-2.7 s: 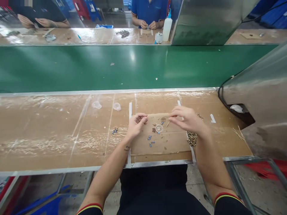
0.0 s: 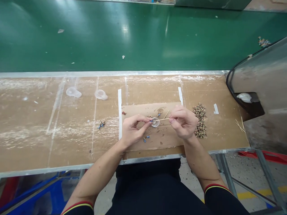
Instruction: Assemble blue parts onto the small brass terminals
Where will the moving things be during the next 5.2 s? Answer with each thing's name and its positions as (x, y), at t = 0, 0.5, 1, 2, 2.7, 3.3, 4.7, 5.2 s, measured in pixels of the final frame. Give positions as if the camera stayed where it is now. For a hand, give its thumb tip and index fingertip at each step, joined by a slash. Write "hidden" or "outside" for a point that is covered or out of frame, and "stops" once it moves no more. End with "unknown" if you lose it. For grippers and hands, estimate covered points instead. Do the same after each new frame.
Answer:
small blue part: (151, 120) (152, 121) (152, 120) (143, 118) (141, 116) (149, 120) (152, 121) (154, 122)
small brass terminal: hidden hidden hidden hidden (197, 104) (186, 102) (156, 121) (155, 122)
left hand: (151, 123)/(150, 122) (151, 123)/(150, 122) (151, 123)/(151, 123) (144, 121)/(141, 120) (143, 118)/(139, 117) (149, 122)/(147, 121) (153, 125)/(154, 122) (153, 123)/(156, 122)
right hand: (168, 117)/(168, 120) (165, 118)/(165, 121) (166, 118)/(165, 120) (207, 100)/(205, 101) (198, 104)/(198, 102) (185, 104)/(188, 102) (156, 123)/(157, 121) (156, 125)/(158, 125)

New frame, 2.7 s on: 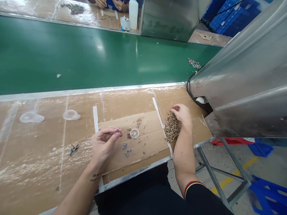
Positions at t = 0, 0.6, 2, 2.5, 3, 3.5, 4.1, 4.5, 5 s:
small blue part: (118, 131) (127, 133) (130, 134) (132, 134) (131, 134) stops
small brass terminal: (171, 110) (157, 111) (134, 133) (133, 134) stops
left hand: (120, 133)/(117, 132) (126, 136)/(125, 134) (131, 137)/(132, 134) (132, 136)/(134, 134) (129, 136)/(133, 136) (128, 137)/(132, 136) (127, 138)/(132, 138) (129, 137)/(133, 136) (130, 137)/(131, 138)
right hand: (171, 110)/(172, 109) (157, 113)/(159, 111) (134, 135)/(135, 132) (134, 137)/(135, 137) (135, 136)/(135, 137) (133, 136)/(136, 142) (132, 138)/(134, 144) (135, 136)/(138, 137) (134, 137)/(139, 135)

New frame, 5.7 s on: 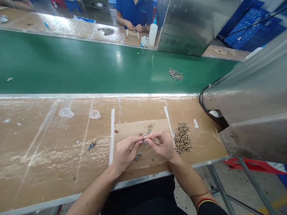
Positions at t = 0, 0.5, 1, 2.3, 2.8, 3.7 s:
left hand: (141, 141)/(144, 139) (141, 140)/(143, 139) (141, 140)/(143, 140) (141, 142)/(142, 145) (143, 143)/(144, 142) (142, 144)/(144, 143)
right hand: (145, 140)/(150, 142) (145, 140)/(150, 141) (146, 141)/(150, 142) (145, 142)/(151, 148) (147, 141)/(142, 143) (145, 144)/(143, 149)

